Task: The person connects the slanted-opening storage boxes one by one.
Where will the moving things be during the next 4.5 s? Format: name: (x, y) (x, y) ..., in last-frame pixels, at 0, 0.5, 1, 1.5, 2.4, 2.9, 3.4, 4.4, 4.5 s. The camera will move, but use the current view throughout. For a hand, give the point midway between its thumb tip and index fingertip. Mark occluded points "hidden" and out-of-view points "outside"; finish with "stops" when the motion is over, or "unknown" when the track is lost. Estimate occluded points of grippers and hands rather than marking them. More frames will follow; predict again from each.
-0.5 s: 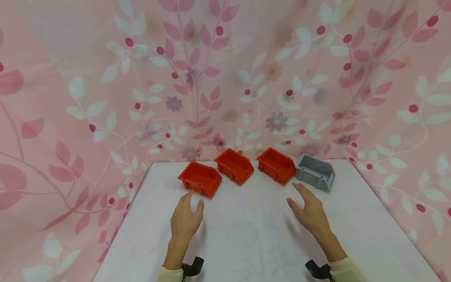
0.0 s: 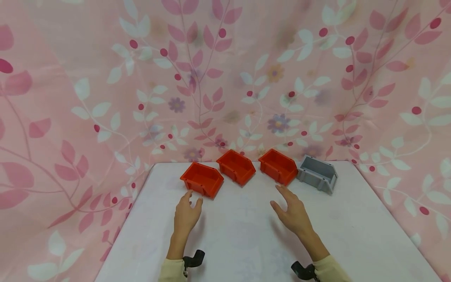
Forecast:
red plastic storage bin: (202, 179) (202, 179) (202, 179) (203, 179) (207, 186) (214, 198) (224, 214) (234, 230) (234, 231)
left hand: (194, 196) (189, 190) (188, 186) (188, 184) (192, 187) (200, 192) (209, 203) (218, 214) (220, 215)
right hand: (274, 195) (260, 196) (246, 197) (239, 201) (241, 202) (247, 203) (251, 208) (258, 218) (257, 217)

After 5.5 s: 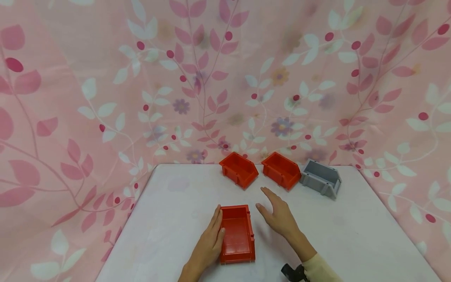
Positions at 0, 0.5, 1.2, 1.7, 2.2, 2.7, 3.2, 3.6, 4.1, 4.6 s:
red plastic storage bin: (239, 170) (239, 170) (239, 170) (239, 170) (237, 173) (238, 172) (242, 169) (248, 170) (257, 177) (267, 190)
right hand: (258, 198) (256, 179) (251, 166) (250, 162) (248, 171) (249, 171) (254, 170) (259, 171) (270, 180) (282, 193)

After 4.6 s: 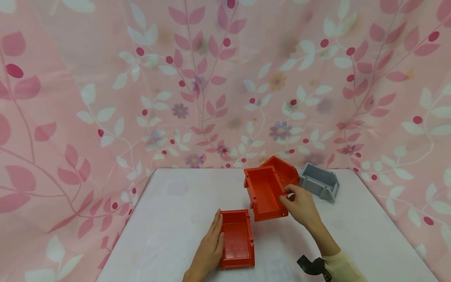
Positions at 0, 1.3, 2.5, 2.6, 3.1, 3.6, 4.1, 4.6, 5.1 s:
red plastic storage bin: (266, 193) (277, 221) (274, 230) stops
right hand: (281, 196) (291, 226) (288, 237) (288, 237) (286, 238) (285, 236) (285, 236) (286, 235) (259, 207)

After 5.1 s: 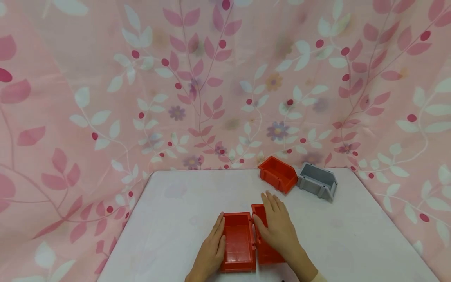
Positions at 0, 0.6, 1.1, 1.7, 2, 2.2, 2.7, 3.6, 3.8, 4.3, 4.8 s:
right hand: (257, 207) (236, 208) (235, 209) unknown

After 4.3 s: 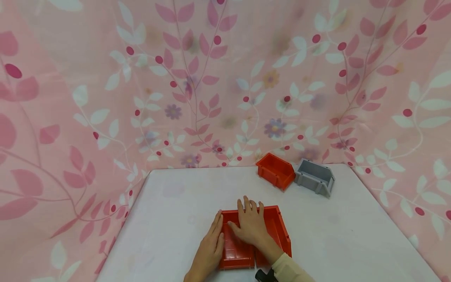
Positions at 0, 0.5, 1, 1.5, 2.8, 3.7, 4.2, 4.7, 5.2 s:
right hand: (232, 214) (232, 216) (231, 216) (232, 215) (258, 184) (271, 172) (274, 168) (276, 168) (278, 168)

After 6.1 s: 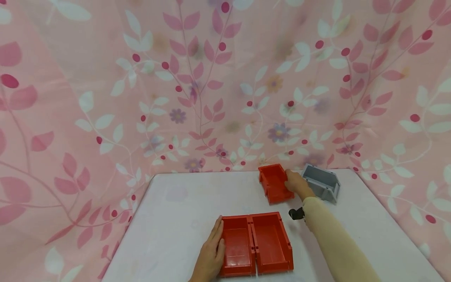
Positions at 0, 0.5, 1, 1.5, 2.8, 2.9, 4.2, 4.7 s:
red plastic storage bin: (276, 183) (278, 180) (280, 178) (283, 178) (294, 191) (294, 194) (301, 212) (305, 221)
right hand: (285, 180) (288, 180) (290, 177) (294, 176) (305, 187) (305, 189) (313, 208) (316, 216)

